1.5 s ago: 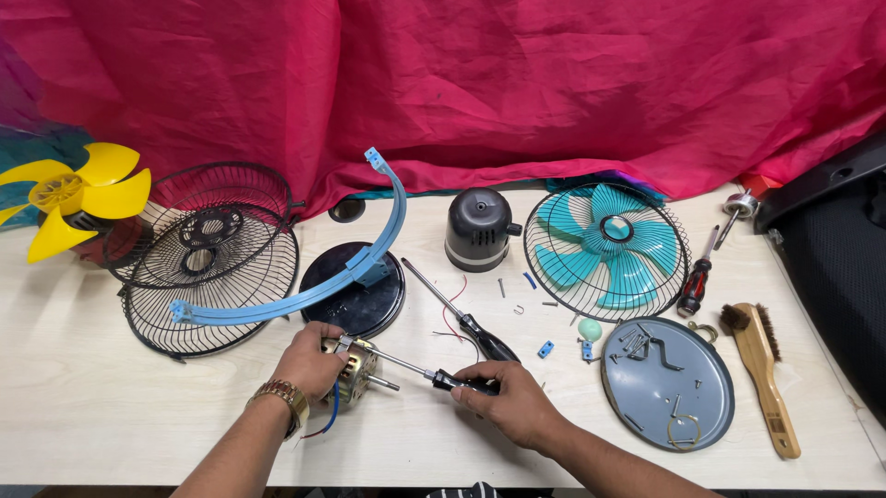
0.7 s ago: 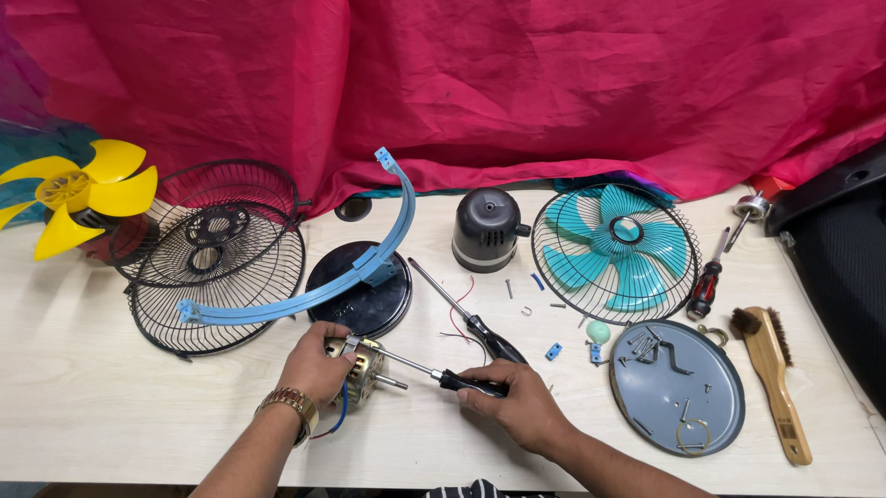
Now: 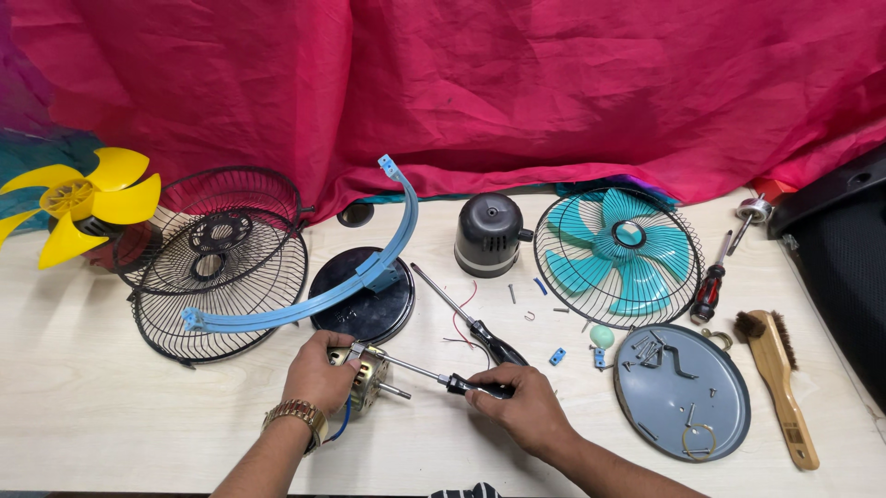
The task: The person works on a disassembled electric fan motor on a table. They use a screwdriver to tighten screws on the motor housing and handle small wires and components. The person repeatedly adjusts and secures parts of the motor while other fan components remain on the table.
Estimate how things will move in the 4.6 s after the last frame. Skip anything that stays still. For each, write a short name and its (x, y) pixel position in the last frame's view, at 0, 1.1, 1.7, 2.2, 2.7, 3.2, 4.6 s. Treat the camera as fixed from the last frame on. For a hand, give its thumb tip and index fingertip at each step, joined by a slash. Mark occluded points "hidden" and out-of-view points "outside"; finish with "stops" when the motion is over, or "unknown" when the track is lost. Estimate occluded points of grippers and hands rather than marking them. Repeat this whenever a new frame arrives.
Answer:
right hand: (470, 398)/(472, 389) (466, 406)/(463, 380) (464, 405)/(462, 386) (465, 408)/(466, 391) (464, 409)/(464, 405) (461, 408)/(463, 390) (464, 372)/(483, 399)

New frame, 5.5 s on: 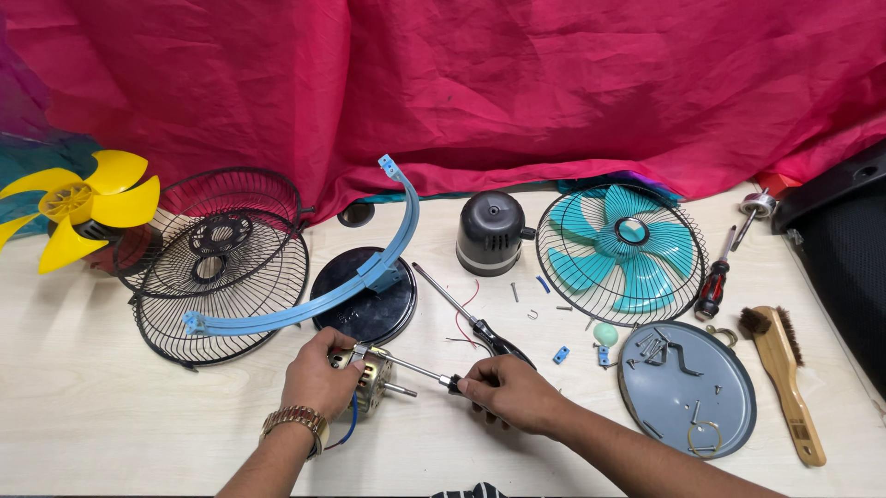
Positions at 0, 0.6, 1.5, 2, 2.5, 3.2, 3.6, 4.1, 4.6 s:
shorter black-handled screwdriver: (451, 382) (454, 365) (449, 372) (446, 375) (457, 375) (473, 337) (491, 343) stops
longer black-handled screwdriver: (475, 324) (475, 324) (475, 324) (475, 324) (475, 324) (478, 305) stops
left hand: (361, 364)/(352, 348) (365, 366)/(351, 350) (363, 365)/(354, 340) (361, 367)/(355, 341) (361, 367)/(355, 342) (362, 368)/(356, 342) (358, 348)/(363, 340) (356, 342)/(356, 343) (351, 347)/(352, 343)
right hand: (459, 387)/(469, 404) (468, 380)/(470, 362) (456, 379)/(464, 380) (455, 386)/(469, 396) (463, 398)/(469, 384) (449, 359)/(454, 345) (378, 354)/(383, 348) (374, 361)/(383, 365) (375, 373)/(376, 352)

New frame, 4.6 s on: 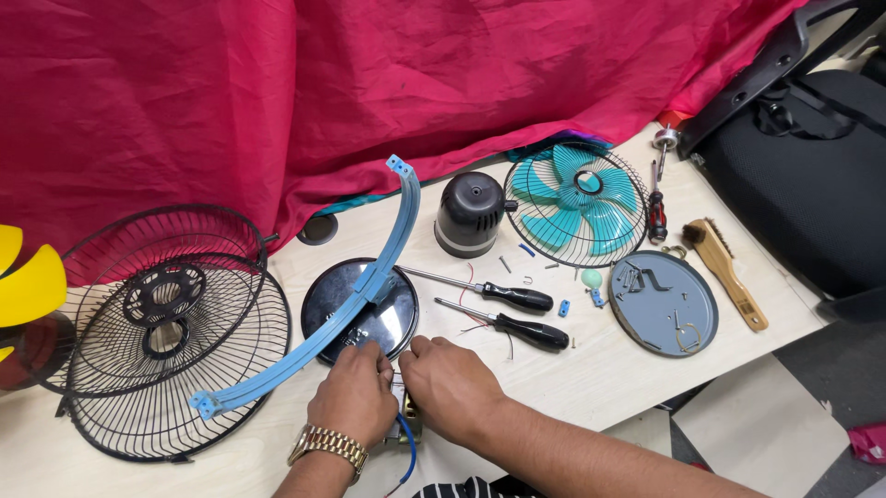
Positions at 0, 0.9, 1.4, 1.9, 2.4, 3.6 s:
metal fan motor with blue wire: (401, 409) (404, 410) (403, 409) (403, 426) (401, 428) (410, 423)
left hand: (386, 375)/(382, 371) (382, 380)/(373, 380) (379, 376)/(372, 378) (377, 381)/(370, 387) (376, 381)/(371, 385) (377, 386)/(367, 395)
right hand: (426, 393)/(417, 371) (400, 369)/(407, 363) (398, 363)/(410, 364) (398, 374)/(409, 377) (402, 375)/(410, 378) (417, 383)/(430, 369)

